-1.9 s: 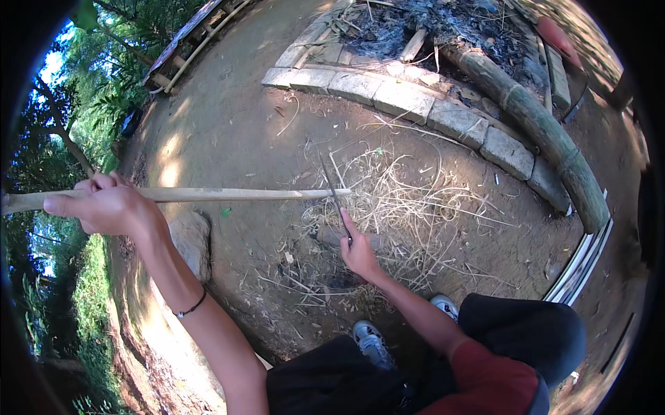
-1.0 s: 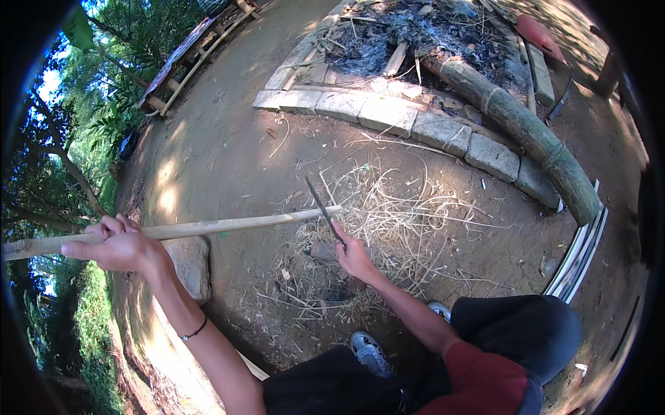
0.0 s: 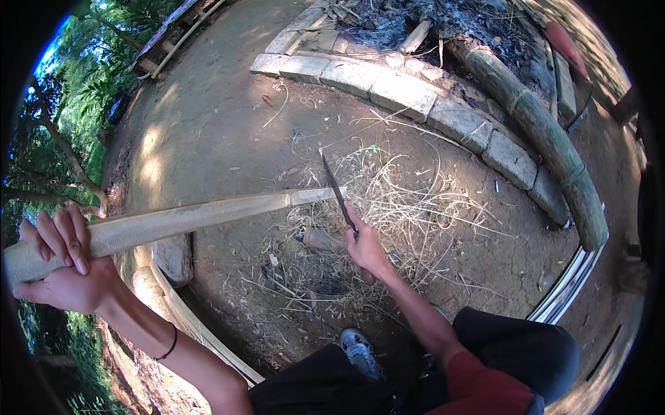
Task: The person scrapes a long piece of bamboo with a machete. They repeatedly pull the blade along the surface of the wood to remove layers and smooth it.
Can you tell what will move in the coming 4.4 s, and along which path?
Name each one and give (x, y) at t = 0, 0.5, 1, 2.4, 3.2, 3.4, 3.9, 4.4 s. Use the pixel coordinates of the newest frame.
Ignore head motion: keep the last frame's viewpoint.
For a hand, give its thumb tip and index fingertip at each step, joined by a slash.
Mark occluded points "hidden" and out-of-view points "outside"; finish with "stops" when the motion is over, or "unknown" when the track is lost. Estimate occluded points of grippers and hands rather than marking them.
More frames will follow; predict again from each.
long flat bamboo strip: (197, 216) (198, 221) (196, 223) (186, 225) (196, 217) (188, 222) (166, 236) (156, 249)
machete with wooden handle: (342, 204) (339, 204) (335, 203) (334, 207) (334, 210) (326, 209) (293, 223) (329, 225)
right hand: (348, 232)/(347, 204) (350, 230)/(346, 204) (347, 226)/(341, 198) (345, 231)/(345, 203) (342, 237)/(342, 208) (334, 236)/(336, 205) (310, 261)/(307, 220) (338, 247)/(337, 216)

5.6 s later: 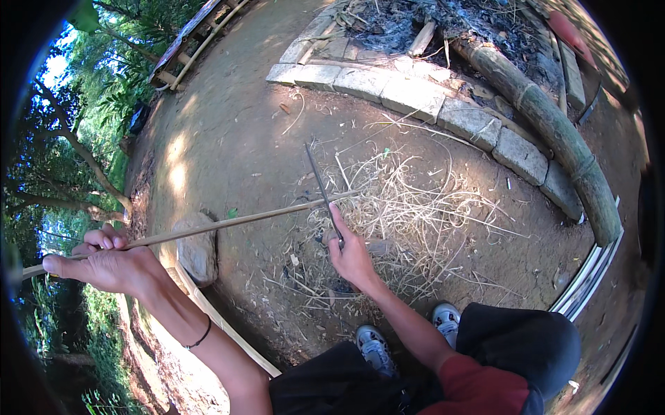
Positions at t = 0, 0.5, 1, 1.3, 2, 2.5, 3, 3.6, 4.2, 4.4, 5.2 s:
long flat bamboo strip: (208, 227) (220, 222) (214, 225) (219, 224) (225, 212) (216, 214) (127, 259) (115, 230) (52, 260) (57, 255) (70, 233)
machete with wooden handle: (329, 210) (341, 203) (350, 205) (342, 208) (362, 208) (368, 213) (396, 200) (402, 198) (180, 229) (211, 214) (227, 205)
left hand: (47, 273)/(90, 259) (45, 270)/(90, 254) (47, 272)/(86, 249) (44, 268)/(88, 244) (35, 247)/(84, 231) (36, 247)/(84, 223) (36, 304)/(61, 255) (53, 242)/(83, 181) unknown
right hand: (338, 241)/(337, 207) (346, 240)/(345, 205) (355, 233)/(355, 201) (351, 236)/(352, 204) (366, 226)/(367, 200) (369, 226)/(374, 203) (392, 214)/(399, 189) (403, 207)/(407, 179) (195, 265)/(169, 168) (233, 254)/(201, 167) (243, 244)/(223, 148)

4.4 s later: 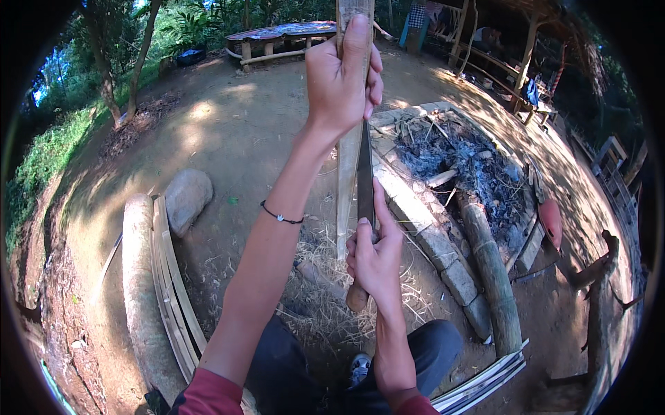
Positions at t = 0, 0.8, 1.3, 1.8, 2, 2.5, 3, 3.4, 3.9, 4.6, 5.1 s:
long flat bamboo strip: (348, 150) (360, 155) (368, 155) (374, 156) (382, 163) (382, 162) (377, 163) (371, 168) (362, 159) (407, 175) (425, 176)
machete with wooden handle: (365, 202) (369, 205) (378, 193) (381, 192) (384, 199) (392, 188) (385, 188) (368, 228) (357, 214) (399, 203) (410, 207)
left hand: (356, 21)/(377, 71) (377, 18)/(388, 64) (385, 17)/(395, 66) (399, 17)/(404, 63) (410, 18)/(411, 64) (420, 22)/(419, 68) (406, 19)/(407, 67) (398, 16)/(399, 65) (379, 9)/(382, 56) (457, 35)/(445, 82) (496, 56)/(478, 99)
right hand: (362, 224)/(376, 184) (370, 223)/(381, 183) (378, 212)/(389, 170) (381, 213)/(391, 174) (372, 216)/(386, 176) (390, 204)/(400, 167) (383, 208)/(397, 167) (367, 240)/(375, 208) (359, 230)/(368, 200) (388, 220)/(405, 182) (406, 225)/(420, 191)

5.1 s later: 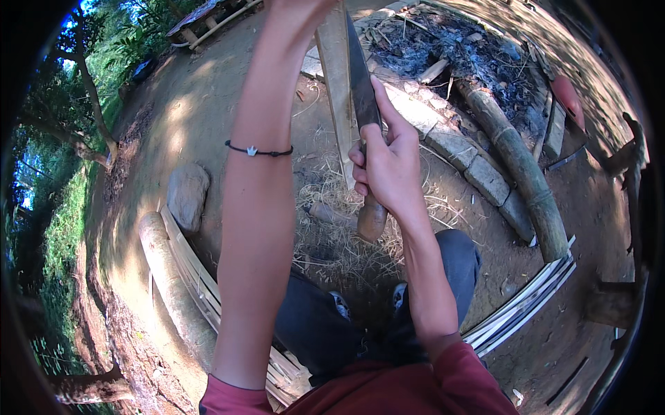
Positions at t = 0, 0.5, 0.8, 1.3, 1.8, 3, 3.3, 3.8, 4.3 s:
long flat bamboo strip: (336, 67) (328, 62) (314, 67) (303, 75) (285, 78) (232, 109) (205, 100) (204, 103) (207, 174)
machete with wooden handle: (367, 112) (366, 120) (347, 162) (339, 146) (376, 143) (339, 212) (368, 218) (394, 214) (387, 225)
right hand: (368, 137)/(374, 89) (366, 138)/(371, 102) (348, 175)/(355, 139) (340, 162)/(349, 124) (373, 157)/(380, 126) (339, 222)/(347, 199) (363, 225)/(368, 212) (389, 219)/(391, 216) (382, 233)/(382, 233)

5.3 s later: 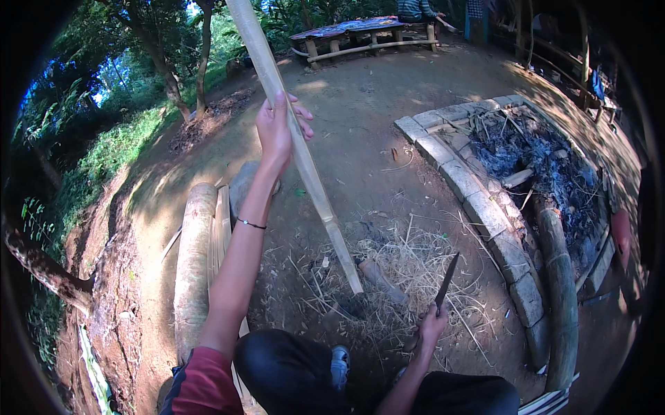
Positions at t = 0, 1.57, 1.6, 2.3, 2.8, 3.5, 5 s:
long flat bamboo strip: (301, 154) (322, 144) (319, 143) (312, 131) (287, 119) (333, 42) (458, 76)
machete with wooden handle: (439, 298) (431, 296) (431, 296) (429, 297) (429, 276) (485, 142) (497, 127)
left hand: (280, 87)/(297, 98) (316, 118)/(348, 134) (312, 118)/(345, 134) (315, 127)/(340, 153) (216, 1)/outside unknown
right hand: (434, 306)/(437, 301) (428, 306)/(428, 304) (428, 306)/(428, 303) (428, 305)/(427, 303) (429, 288)/(428, 286) (492, 173)/(474, 140) (503, 132)/(487, 128)

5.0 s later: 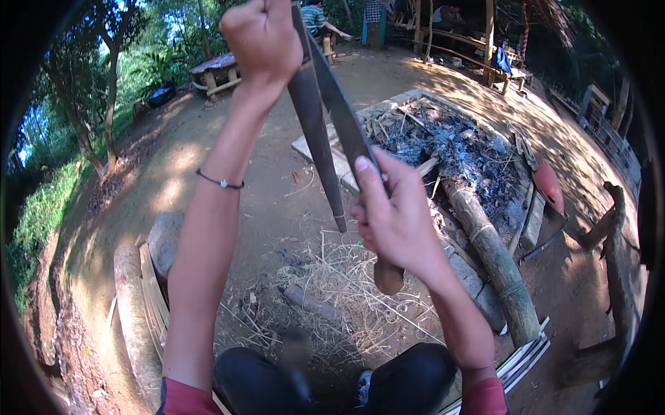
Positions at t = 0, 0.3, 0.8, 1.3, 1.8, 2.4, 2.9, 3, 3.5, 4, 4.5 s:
long flat bamboo strip: (312, 114) (278, 78) (231, 32) (248, 31) (256, 49) (263, 51) (285, 53) (292, 50) (274, 78) (287, 63) (290, 73)
machete with wooden handle: (359, 156) (333, 70) (269, 64) (276, 126) (269, 116) (253, 130) (307, 209) (324, 224) (268, 159) (311, 214) (319, 225)
right hand: (363, 162)/(350, 158) (331, 63)/(326, 79) (266, 60)/(259, 85) (260, 144)/(272, 159) (257, 129)/(265, 151) (254, 146)/(267, 168) (300, 240)/(310, 258) (320, 245)/(326, 261) (255, 186)/(275, 198) (302, 241)/(312, 246) (312, 243)/(318, 255)

